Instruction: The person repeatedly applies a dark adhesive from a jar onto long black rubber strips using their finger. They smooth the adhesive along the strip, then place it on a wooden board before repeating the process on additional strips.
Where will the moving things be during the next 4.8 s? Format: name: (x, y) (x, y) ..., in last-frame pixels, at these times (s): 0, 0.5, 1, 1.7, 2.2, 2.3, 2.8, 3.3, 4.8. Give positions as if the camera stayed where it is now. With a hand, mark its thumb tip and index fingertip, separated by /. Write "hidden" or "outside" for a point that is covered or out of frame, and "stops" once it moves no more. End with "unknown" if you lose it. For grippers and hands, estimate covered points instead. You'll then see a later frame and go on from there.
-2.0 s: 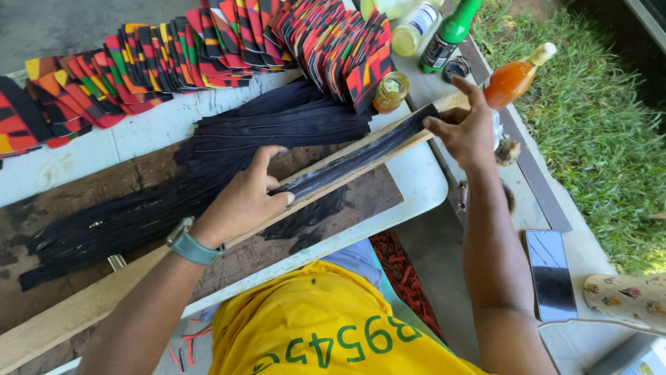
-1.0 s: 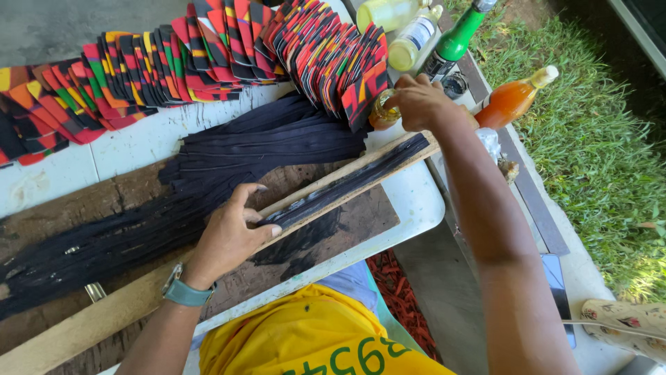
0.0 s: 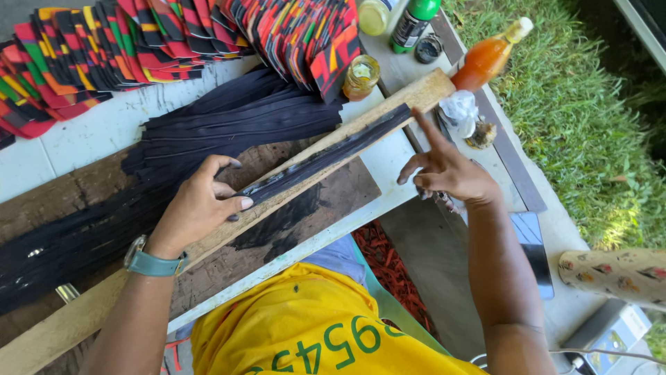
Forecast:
left hand: (250, 202)/(236, 165) (244, 201)/(229, 168) (247, 202)/(227, 170) (250, 204)/(232, 170) (247, 203)/(225, 171) stops
right hand: (419, 185)/(418, 110) (394, 191)/(392, 122) (374, 205)/(355, 144) (350, 166)/(340, 136) (369, 90)/(365, 75) (371, 86)/(367, 71) (349, 215)/(352, 141) (309, 237)/(302, 172) (290, 228)/(275, 193)

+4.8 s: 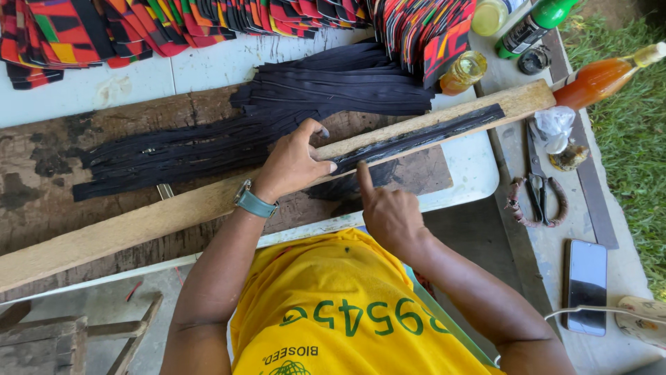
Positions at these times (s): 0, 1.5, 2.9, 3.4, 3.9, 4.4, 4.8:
long black zipper strip: (399, 144) (362, 126) (198, 105) hidden hidden hidden hidden
long black zipper strip: hidden hidden hidden hidden (433, 146) (404, 144) (403, 143)
left hand: (333, 168)/(321, 133) (322, 133)/(307, 85) (52, 120)/(19, 89) (364, 117)/(359, 70) (412, 160)/(420, 130) (338, 167)/(332, 156) (337, 166)/(329, 145)
right hand: (363, 203)/(357, 167) (389, 138)/(386, 75) (364, 116)/(358, 63) (412, 106)/(406, 38) (536, 122)/(548, 70) (502, 117)/(531, 75) (509, 91)/(478, 64)

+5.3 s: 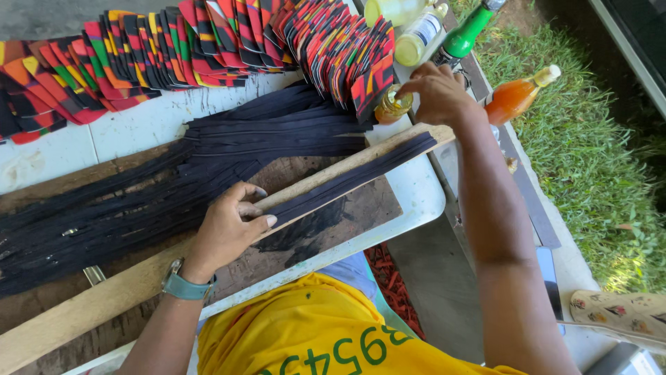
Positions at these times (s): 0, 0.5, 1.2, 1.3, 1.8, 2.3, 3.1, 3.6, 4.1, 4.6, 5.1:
right hand: (430, 118)/(397, 100) (465, 168)/(467, 105) (423, 204)/(430, 143) (419, 205)/(424, 145) (417, 201)/(422, 146) (425, 121)/(406, 91) (448, 156)/(429, 110) (398, 224)/(402, 157) (380, 236)/(371, 176) (367, 224)/(364, 184) (403, 118)/(403, 99)

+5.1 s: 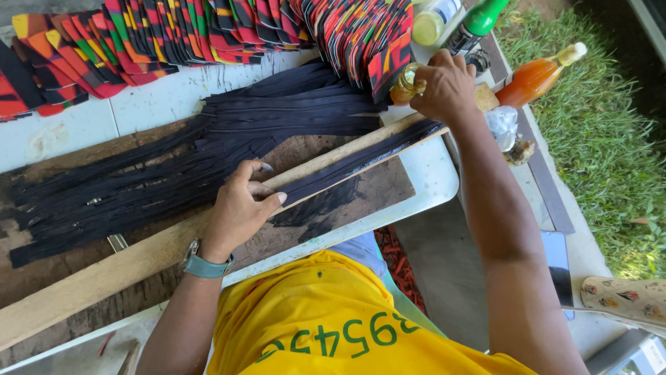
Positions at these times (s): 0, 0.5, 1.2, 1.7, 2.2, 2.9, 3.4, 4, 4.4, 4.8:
right hand: (416, 104)/(417, 85) (392, 217)/(400, 142) (334, 232)/(350, 170) (320, 246)/(329, 180) (334, 222)/(331, 184) (435, 99)/(408, 84) (431, 170)/(415, 117) (351, 243)/(340, 177) (327, 247)/(318, 184) (318, 240)/(308, 191)

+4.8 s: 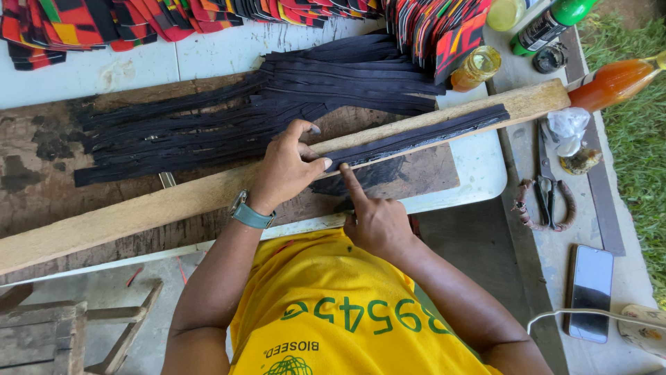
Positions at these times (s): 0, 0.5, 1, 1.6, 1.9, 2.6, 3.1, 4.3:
long black zipper strip: (400, 142) (400, 141) (411, 139) (490, 85) (425, 138) (419, 133) (420, 136) (420, 141)
left hand: (329, 162)/(315, 128) (329, 162)/(317, 126) (358, 146)/(371, 124) (445, 128)/(472, 34) (362, 157)/(361, 106) (348, 156)/(338, 114) (349, 155)/(338, 113) (347, 159)/(334, 121)
right hand: (358, 217)/(357, 166) (378, 190)/(365, 153) (373, 147)/(359, 67) (603, 61)/outside (526, 113)/(569, 79) (518, 77)/(484, 63) (566, 95)/(543, 55) (490, 182)/(497, 120)

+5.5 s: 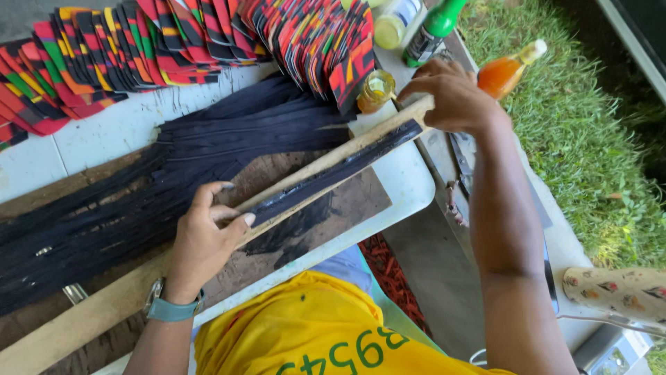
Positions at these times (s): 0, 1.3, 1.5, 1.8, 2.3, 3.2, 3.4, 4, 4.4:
long black zipper strip: (323, 180) (322, 186) (322, 185) (321, 185) (316, 186) (314, 185) (314, 186) (264, 194) (134, 175)
left hand: (251, 218)/(228, 186) (254, 228)/(231, 192) (254, 225)/(230, 190) (254, 225)/(230, 190) (249, 224)/(226, 189) (249, 223)/(225, 189) (249, 223)/(225, 188) (204, 212)/(177, 169) (16, 198)/outside
right hand: (438, 124)/(403, 104) (346, 243)/(339, 176) (333, 250)/(330, 181) (326, 254)/(325, 188) (305, 272)/(299, 208) (288, 260)/(267, 222) (303, 247)/(289, 210) (281, 217)/(247, 151) (225, 174)/(162, 115)

